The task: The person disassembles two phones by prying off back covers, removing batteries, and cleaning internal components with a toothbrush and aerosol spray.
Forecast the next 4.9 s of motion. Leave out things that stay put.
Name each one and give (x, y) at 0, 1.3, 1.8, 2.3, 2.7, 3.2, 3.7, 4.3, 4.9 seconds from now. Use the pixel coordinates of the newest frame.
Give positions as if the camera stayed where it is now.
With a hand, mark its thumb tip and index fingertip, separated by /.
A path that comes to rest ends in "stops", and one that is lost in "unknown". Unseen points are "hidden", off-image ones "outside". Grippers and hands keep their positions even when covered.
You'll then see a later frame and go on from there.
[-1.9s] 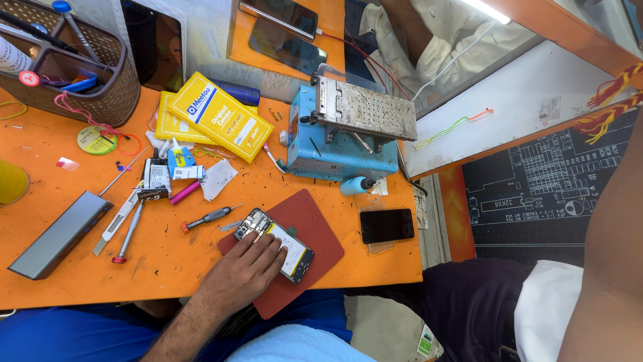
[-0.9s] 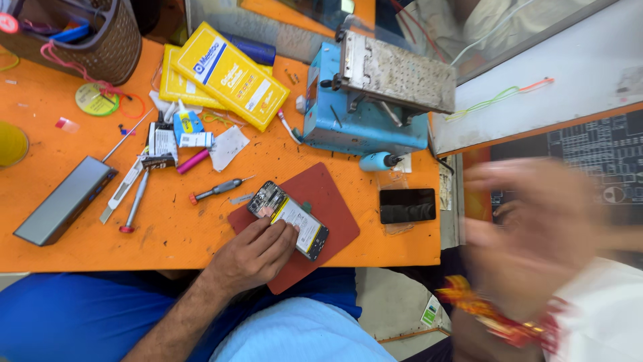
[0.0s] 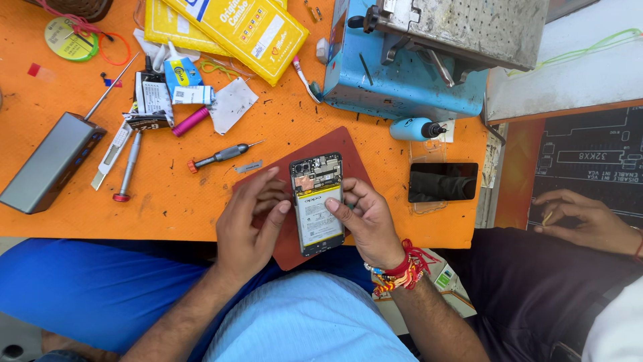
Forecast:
left hand: (283, 203)/(273, 176) (309, 211)/(311, 202) (310, 217)/(312, 205) (310, 220)/(311, 210) (310, 223)/(311, 204) (309, 224)/(309, 208) (307, 218)/(302, 203) (283, 243)/(282, 219) (283, 243)/(293, 221)
right hand: (332, 202)/(329, 191) (334, 194)/(337, 185) (339, 199)/(341, 193) (340, 201)/(331, 191) (339, 201)/(333, 194) (336, 200)/(337, 199) (330, 202)/(329, 177) (321, 199)/(316, 176) (315, 198)/(314, 185)

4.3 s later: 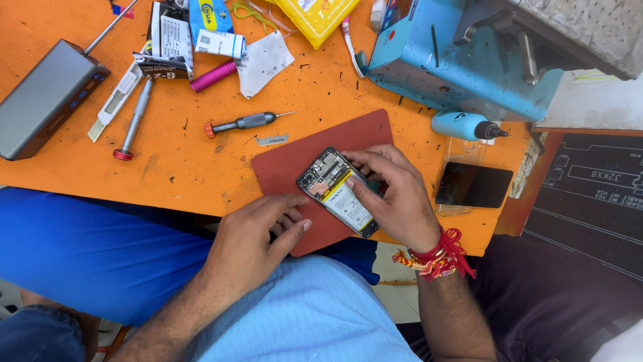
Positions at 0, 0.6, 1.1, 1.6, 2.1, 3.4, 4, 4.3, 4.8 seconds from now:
phone display panel: (473, 186) (473, 186) (473, 186) (473, 186) (473, 186) (629, 253) (618, 243) (624, 252) hidden
left hand: (305, 227)/(305, 200) (302, 225)/(316, 203) (304, 225)/(317, 203) (303, 223)/(317, 202) (318, 217)/(323, 197) (320, 214)/(319, 195) (322, 218)/(327, 191) (323, 218)/(326, 189) (326, 214)/(327, 187)
right hand: (351, 183)/(348, 156) (345, 182)/(347, 166) (342, 181)/(345, 170) (351, 186)/(364, 165) (508, 213)/(525, 201) (564, 273)/(585, 215) (577, 277)/(571, 217) (593, 282)/(584, 219) (383, 215)/(396, 183)

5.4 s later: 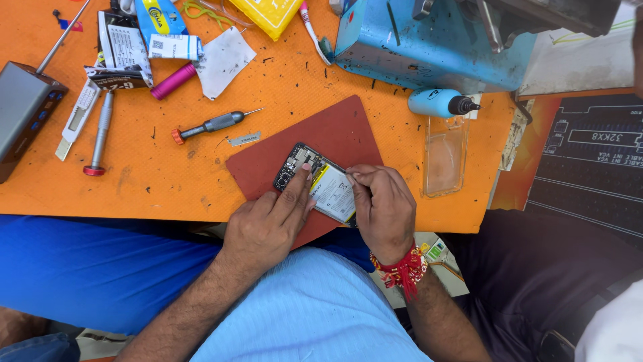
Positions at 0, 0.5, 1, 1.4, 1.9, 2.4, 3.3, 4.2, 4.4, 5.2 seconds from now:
opened phone body: (320, 184) (319, 184) (324, 183) (312, 180) (287, 186) stops
white and yellow phone battery: (335, 193) (371, 172) (372, 146) (358, 149) (343, 154) stops
short dark screwdriver with orange cap: (214, 125) (214, 125) (214, 125) (214, 125) (214, 125) (214, 125) (214, 125) (214, 125) (214, 125) (222, 135)
left hand: (308, 203)/(304, 183) (302, 204)/(298, 178) (333, 232)/(345, 215) (357, 235)/(352, 227) (300, 267)/(302, 260) (100, 165)/(81, 155) (184, 147)/(172, 137) (168, 158)/(157, 149) (173, 165)/(161, 150) (200, 168)/(183, 151)
right hand: (352, 176)/(361, 178) (402, 165)/(413, 165) (385, 143)/(399, 133) (366, 154)/(376, 134) (337, 174)/(355, 137) (334, 177)/(350, 143) (335, 174)/(354, 141) (333, 173)/(352, 140) (333, 173)/(352, 140) (333, 171)/(355, 136)

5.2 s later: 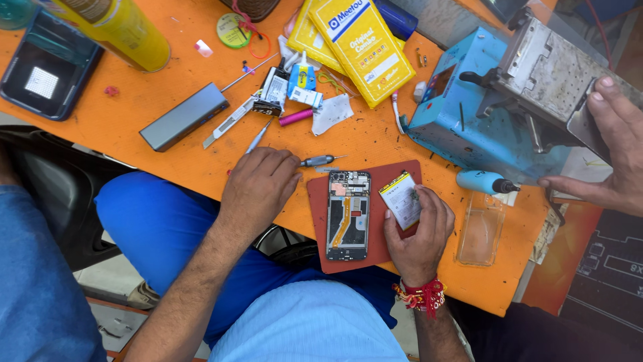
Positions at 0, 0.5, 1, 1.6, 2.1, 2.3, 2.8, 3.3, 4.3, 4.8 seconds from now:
pink and white toothbrush: (398, 114) (398, 114) (336, 96) (185, 53) (263, 57) (289, 59) (343, 62) (357, 63) (389, 12) (378, 13)
yellow aerosol spray can: (119, 27) (119, 27) (119, 27) (119, 27) (134, 28) (148, 20) (383, 85) (397, 73) (407, 65) (404, 63)
short dark screwdriver with orange cap: (313, 162) (343, 160) (342, 156) (341, 151) stops
left hand: (298, 177)/(293, 161) (333, 176)/(332, 162) (400, 114)/(401, 108) (246, 86)/(219, 70) (131, 2)/(120, 16) (152, 8)/outside (411, 117)/(380, 64) (415, 108)/(383, 46) (383, 44)/outside (401, 47)/(403, 11)
right hand: (389, 213)/(416, 189) (391, 211)/(423, 188) (390, 209)/(424, 185) (389, 212)/(421, 189) (389, 211)/(422, 189) (390, 211)/(422, 189) (392, 212)/(425, 189) (393, 210)/(425, 188) (391, 78)/(466, 34) (389, 84)/(450, 24)

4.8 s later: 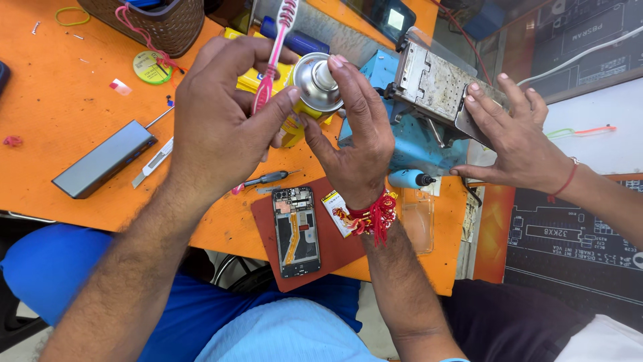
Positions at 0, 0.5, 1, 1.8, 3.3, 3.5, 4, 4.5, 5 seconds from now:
pink and white toothbrush: (274, 58) (269, 69) (276, 70) (285, 74) (271, 232) (259, 234) (261, 230) (252, 228) (261, 227)
yellow aerosol spray can: (309, 97) (307, 92) (310, 95) (312, 98) (290, 138) stops
left hand: (296, 88)/(290, 59) (269, 95)/(265, 58) (286, 91)/(282, 47) (286, 96)/(290, 47) (267, 251)/(284, 226) (257, 253)/(277, 224) (258, 252)/(278, 222) (254, 245)/(272, 220) (265, 246)/(279, 225)
right hand: (300, 116)/(335, 65) (302, 111)/(344, 62) (303, 119)/(341, 67) (303, 120)/(341, 72) (311, 229)/(312, 190) (312, 229)/(312, 188) (312, 227)/(310, 186) stops

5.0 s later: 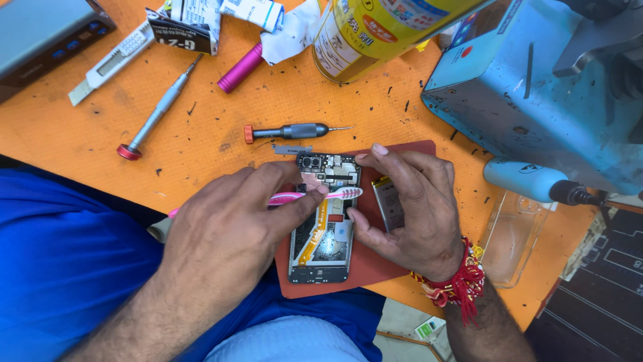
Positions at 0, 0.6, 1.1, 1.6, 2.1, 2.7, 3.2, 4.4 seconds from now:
opened phone body: (325, 218) (325, 223) (330, 229) stops
pink and white toothbrush: (283, 198) (287, 193) (297, 199) (285, 201) (291, 207) (288, 206) (264, 203) (271, 204)
left hand: (284, 228)/(312, 201) (286, 213)/(310, 183) (311, 214)/(325, 186) (293, 225)/(316, 200) (299, 232)/(326, 211) (293, 231)/(323, 206) (279, 231)/(309, 201) (281, 228)/(315, 197)
right hand: (353, 208)/(380, 147) (351, 221)/(363, 130) (353, 218)/(374, 139) (352, 220)/(377, 144) stops

